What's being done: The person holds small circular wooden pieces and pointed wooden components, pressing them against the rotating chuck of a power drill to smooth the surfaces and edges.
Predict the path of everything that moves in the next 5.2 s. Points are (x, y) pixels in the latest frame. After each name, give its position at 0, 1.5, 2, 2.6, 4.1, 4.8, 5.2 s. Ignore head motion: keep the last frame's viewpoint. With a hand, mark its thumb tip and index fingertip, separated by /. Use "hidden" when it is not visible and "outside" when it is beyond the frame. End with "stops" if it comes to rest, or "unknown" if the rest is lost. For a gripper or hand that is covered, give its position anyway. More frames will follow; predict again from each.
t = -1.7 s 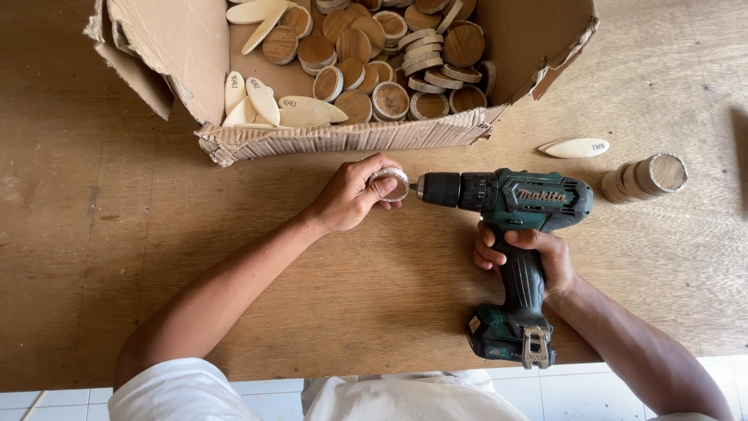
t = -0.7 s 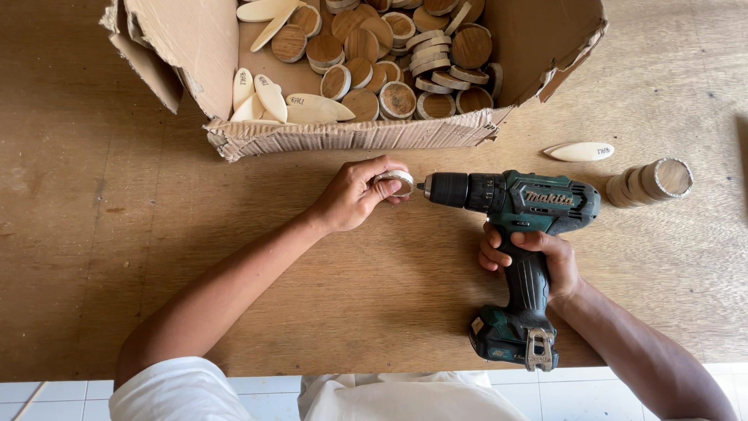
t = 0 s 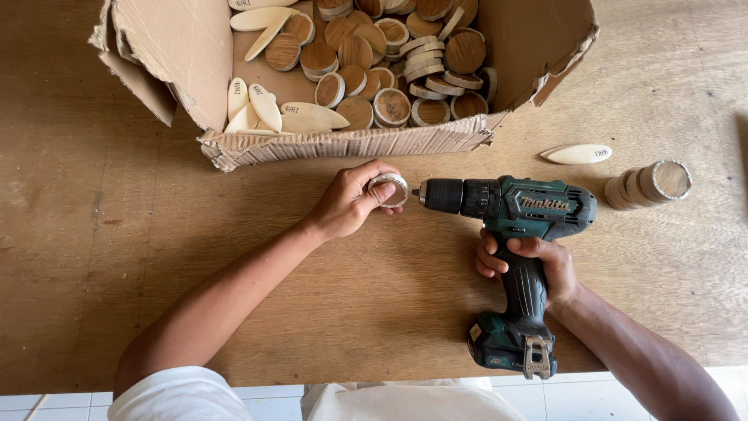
left hand: (393, 186)/(405, 183) (398, 196)/(404, 182) (399, 200)/(405, 187) (393, 199)/(398, 187) stops

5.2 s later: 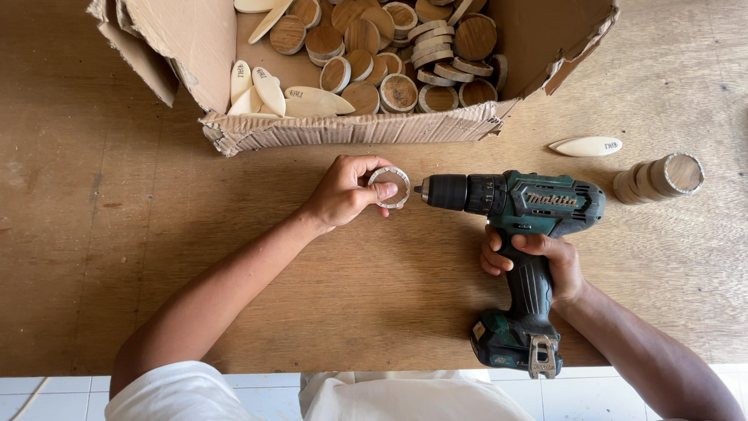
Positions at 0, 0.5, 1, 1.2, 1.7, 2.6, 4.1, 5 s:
green Makita cordless drill: (527, 223) (528, 224) (528, 223) (528, 223) (528, 222) (512, 235) (525, 218) (519, 208)
wooden disc with whitish rim: (389, 187) (391, 186) (391, 185) (387, 181) (386, 173) (728, 165) (684, 168) (684, 168)
left hand: (398, 187)/(405, 178) (398, 188)/(404, 176) (398, 187)/(403, 175) (393, 183)/(398, 171) (393, 178)/(400, 165) (746, 167)/outside (671, 175)/(690, 150) outside
right hand: (521, 239)/(493, 238) (523, 236)/(494, 238) (524, 238)/(494, 238) (526, 239)/(492, 236) (531, 239)/(486, 230) (507, 244)/(483, 214) (522, 236)/(487, 217) (519, 229)/(486, 220)

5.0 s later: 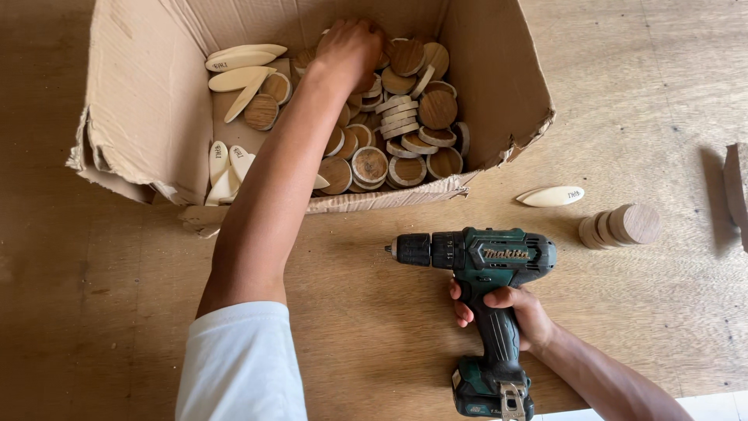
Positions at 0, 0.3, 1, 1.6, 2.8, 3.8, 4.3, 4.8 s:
green Makita cordless drill: (489, 278) (489, 277) (488, 280) (488, 282) (497, 284) (499, 287) stops
left hand: (351, 67)/(373, 46) (336, 68)/(363, 48) (345, 89)/(364, 68) (386, 263)/(396, 235) (370, 256)/(376, 248) (372, 262)/(379, 252) (376, 264)/(380, 255) (380, 264)/(384, 255)
right hand: (489, 302)/(459, 288) (491, 301)/(459, 289) (488, 303)/(459, 291) (495, 300)/(456, 289) (508, 303)/(467, 292) (501, 306)/(468, 302) (493, 306)/(467, 304) (492, 308)/(469, 309)

